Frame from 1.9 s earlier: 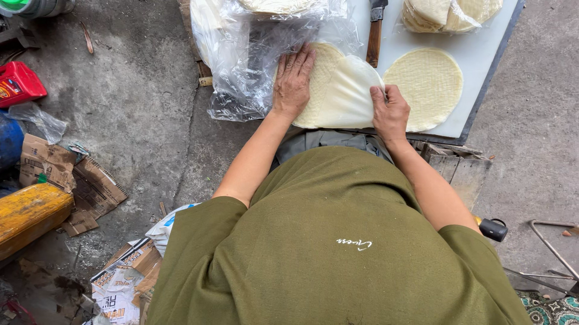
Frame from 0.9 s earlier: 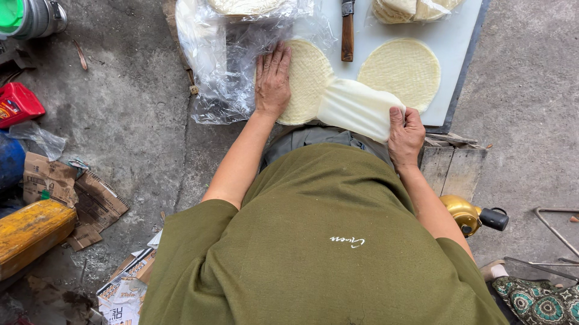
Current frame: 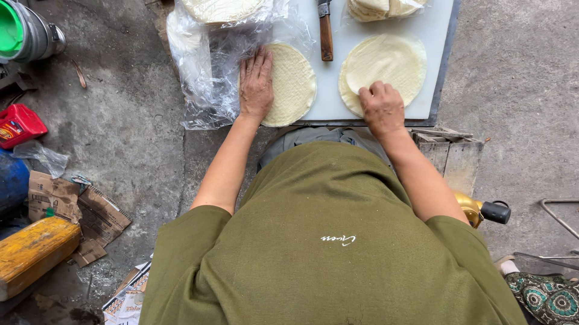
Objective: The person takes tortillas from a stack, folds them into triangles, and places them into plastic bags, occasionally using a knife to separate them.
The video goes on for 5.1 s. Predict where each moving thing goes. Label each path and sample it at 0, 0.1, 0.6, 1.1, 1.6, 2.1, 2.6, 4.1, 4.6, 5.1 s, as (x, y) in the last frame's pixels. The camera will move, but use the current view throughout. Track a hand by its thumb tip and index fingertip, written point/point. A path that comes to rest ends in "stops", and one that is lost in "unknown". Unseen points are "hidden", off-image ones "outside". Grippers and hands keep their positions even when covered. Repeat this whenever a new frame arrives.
stack of round tortillas: (282, 85) (282, 85) (285, 83) (286, 83) (284, 76) (282, 73) (277, 75) (275, 72) (275, 85) (278, 88)
thin round tortilla: hidden hidden hidden hidden hidden hidden hidden (272, 67) (278, 72) (282, 75)
left hand: (266, 74)/(268, 52) (267, 75)/(268, 53) (268, 74)/(271, 51) (270, 73)/(270, 51) (287, 102)/(272, 87) (264, 108)/(263, 111) (265, 109)/(270, 108) (268, 91)/(263, 91) (262, 92)/(259, 88) (261, 88)/(261, 83)
right hand: (363, 92)/(366, 93) (363, 96)/(363, 94) (359, 98)/(359, 95) (355, 105)/(357, 91) (315, 110)/(310, 92) (297, 107)/(294, 100) (280, 106)/(280, 100) (255, 91)/(261, 82) (271, 74)/(276, 71) (273, 59)/(282, 58)

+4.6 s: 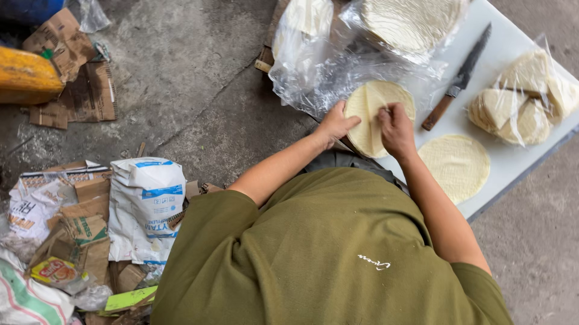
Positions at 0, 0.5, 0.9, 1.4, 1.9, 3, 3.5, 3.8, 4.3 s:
thin round tortilla: (389, 113) (392, 118) (419, 127) (480, 157) (481, 150) (564, 164) (468, 163) stops
right hand: (384, 111)/(386, 111) (398, 103)/(402, 106) (451, 115)/(450, 120) (529, 153)/(519, 161) (454, 156)/(454, 161) (546, 181)/(543, 181) (435, 178)/(439, 172) (436, 184)/(440, 179) (435, 182)/(439, 177)

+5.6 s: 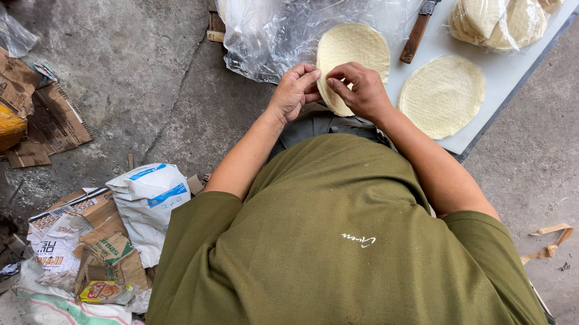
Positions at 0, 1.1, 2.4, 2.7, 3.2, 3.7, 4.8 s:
stack of round tortillas: (353, 61) (359, 62) (349, 68) (350, 67) (352, 79) (354, 73) (348, 76)
thin round tortilla: hidden (362, 57) (367, 58) (386, 66) (418, 91) (474, 110) (455, 95)
left hand: (316, 71)/(318, 73) (330, 77)/(328, 73) (337, 54)/(342, 52) (330, 54)/(339, 54) (331, 60)/(336, 62) (331, 58)/(334, 60) (326, 58)/(329, 60)
right hand: (330, 81)/(330, 77) (332, 70)/(338, 67) (348, 50)/(352, 54) (404, 50)/(397, 50) (451, 78)/(446, 77) (523, 106)/(516, 105) (422, 120)/(426, 109)

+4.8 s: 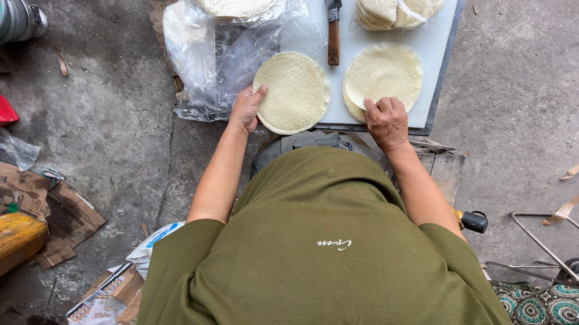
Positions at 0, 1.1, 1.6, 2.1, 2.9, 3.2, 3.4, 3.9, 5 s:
stack of round tortillas: (291, 93) (294, 85) (292, 78) (291, 76) (296, 82) stops
left hand: (264, 85)/(270, 86) (276, 78)/(281, 84) (272, 79)/(278, 83) (271, 88)/(277, 89) (262, 87)/(262, 85) (266, 88)/(265, 85) (273, 88)/(272, 85) (278, 90)/(275, 85) (279, 89)/(275, 86)
right hand: (368, 109)/(367, 99) (279, 103)/(288, 89) (278, 92)/(282, 87) (275, 92)/(280, 89) (356, 6)/outside (320, 39)/(326, 31) (278, 83)/(283, 81) (280, 83)/(281, 85) (281, 79)/(283, 85)

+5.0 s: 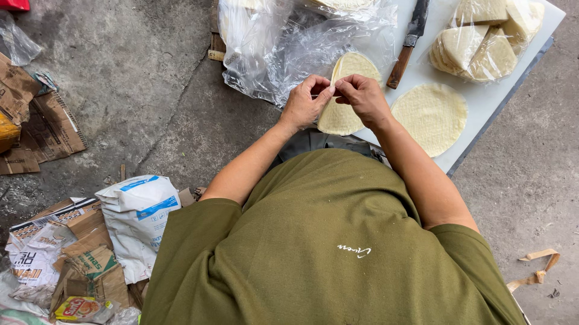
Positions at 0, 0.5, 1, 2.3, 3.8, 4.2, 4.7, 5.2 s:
stack of round tortillas: (348, 92) (347, 103) (346, 109) (350, 107) (353, 99) (349, 104) (345, 100) (347, 96)
thin round tortilla: hidden (350, 85) (348, 80) (360, 75) (369, 88) (365, 96) (381, 101) (405, 108)
left hand: (332, 91)/(328, 86) (324, 81)/(320, 86) (331, 75)/(328, 73) (342, 80)/(344, 70) (346, 76)/(352, 76) (353, 76)/(356, 78) (333, 76)/(337, 81) (328, 74)/(333, 77)
right hand: (338, 83)/(335, 88) (341, 88)/(342, 91) (346, 83)/(344, 86) (377, 79)/(377, 79) (382, 72)/(380, 72) (364, 75)/(373, 73) (401, 77)/(400, 82) (436, 88)/(432, 92)

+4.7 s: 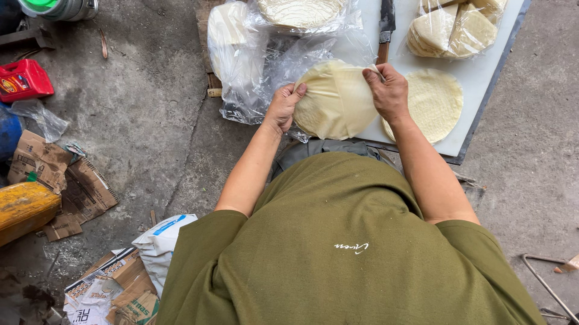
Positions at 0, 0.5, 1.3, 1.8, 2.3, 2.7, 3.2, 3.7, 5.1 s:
stack of round tortillas: (321, 105) (324, 101) (313, 93) (310, 95) (310, 95) (312, 95) (328, 100) (329, 100) (331, 109)
thin round tortilla: (353, 97) (380, 99) (472, 129) (419, 111) stops
left hand: (303, 86)/(310, 89) (300, 85)/(307, 86) (287, 79)/(292, 81) (284, 81)/(290, 82) (285, 80)/(290, 81) (286, 80)/(291, 82) (300, 87)/(311, 88) (314, 97)/(315, 85) (318, 93)/(316, 87)
right hand: (365, 71)/(367, 75) (404, 72)/(402, 77) (501, 111)/(497, 115) (397, 134)/(402, 124) (388, 132)/(390, 123) (383, 131)/(386, 121) (330, 101)/(331, 99) (319, 94)/(316, 97) (331, 91)/(327, 94)

